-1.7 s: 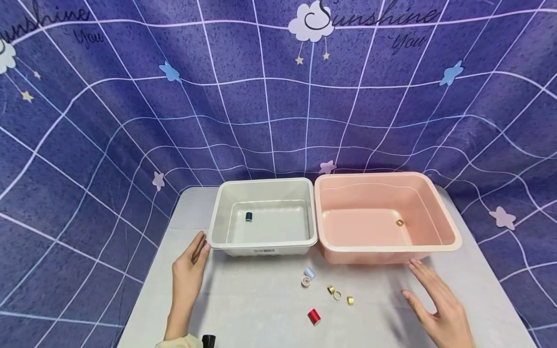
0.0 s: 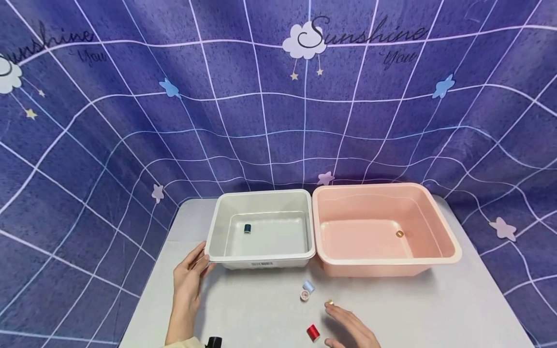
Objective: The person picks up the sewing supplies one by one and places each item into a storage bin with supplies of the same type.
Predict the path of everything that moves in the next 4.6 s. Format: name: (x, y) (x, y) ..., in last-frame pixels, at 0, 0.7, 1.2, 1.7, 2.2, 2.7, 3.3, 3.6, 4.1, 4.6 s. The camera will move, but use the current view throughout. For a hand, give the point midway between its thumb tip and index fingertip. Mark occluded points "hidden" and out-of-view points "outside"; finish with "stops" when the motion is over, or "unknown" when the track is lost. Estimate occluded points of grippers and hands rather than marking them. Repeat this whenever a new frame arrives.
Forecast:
red thread spool: (313, 333) (313, 333) (313, 333) (313, 333) (311, 333) (311, 332) (305, 317) (298, 306) (291, 290) (289, 277)
right hand: (320, 324) (309, 328) (305, 329) (302, 330) (302, 331) (302, 330) (297, 319) (290, 309) (284, 293) (282, 280)

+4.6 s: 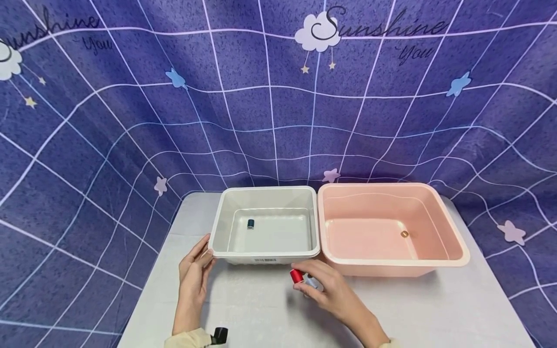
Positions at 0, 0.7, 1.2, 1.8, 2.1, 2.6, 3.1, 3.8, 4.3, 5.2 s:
red thread spool: (297, 276) (291, 262) (285, 243) (277, 224) (271, 214) (267, 206) (263, 202) (255, 204) (251, 202) (248, 210)
right hand: (287, 278) (282, 264) (276, 245) (266, 224) (260, 217) (257, 210) (252, 204) (246, 209) (243, 208) (243, 216)

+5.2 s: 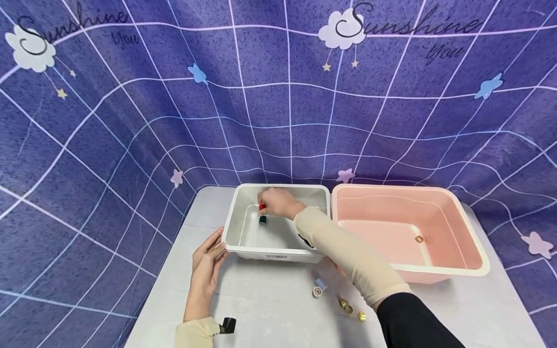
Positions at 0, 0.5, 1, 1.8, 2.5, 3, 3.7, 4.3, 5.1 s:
red thread spool: (262, 207) (266, 212) (270, 220) stops
right hand: (256, 212) (260, 216) (267, 223) (266, 221) (262, 214) (259, 209) (266, 207) (281, 211) (300, 232)

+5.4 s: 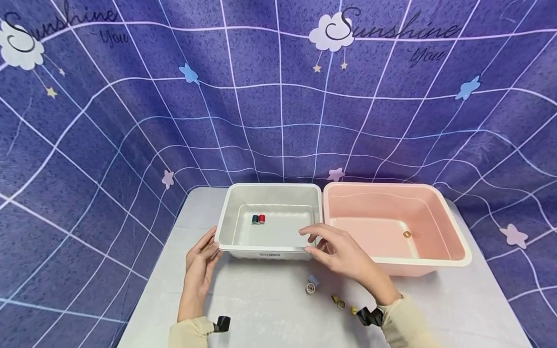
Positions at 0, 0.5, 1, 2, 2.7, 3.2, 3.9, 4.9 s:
right hand: (296, 242) (301, 261) (303, 274) (309, 279) stops

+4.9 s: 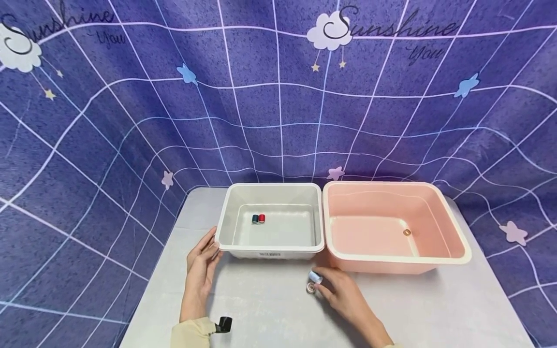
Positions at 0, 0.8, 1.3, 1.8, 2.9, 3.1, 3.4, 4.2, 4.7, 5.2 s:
light blue thread spool: (315, 277) (303, 278) (297, 264) (294, 245) (283, 210) (279, 205) (272, 199) (260, 195) (258, 192) (256, 199)
right hand: (308, 278) (296, 279) (291, 266) (287, 246) (274, 211) (269, 206) (262, 201) (252, 196) (247, 192) (248, 202)

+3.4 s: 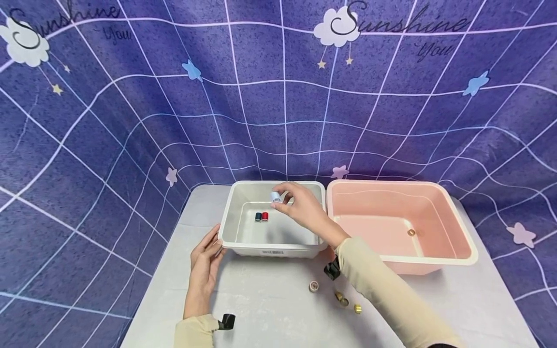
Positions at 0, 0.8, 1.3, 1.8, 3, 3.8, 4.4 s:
light blue thread spool: (276, 197) (264, 193) (261, 190) (260, 197) (270, 216) stops
right hand: (266, 198) (255, 194) (251, 190) (252, 200) (267, 215) (265, 215) (262, 205)

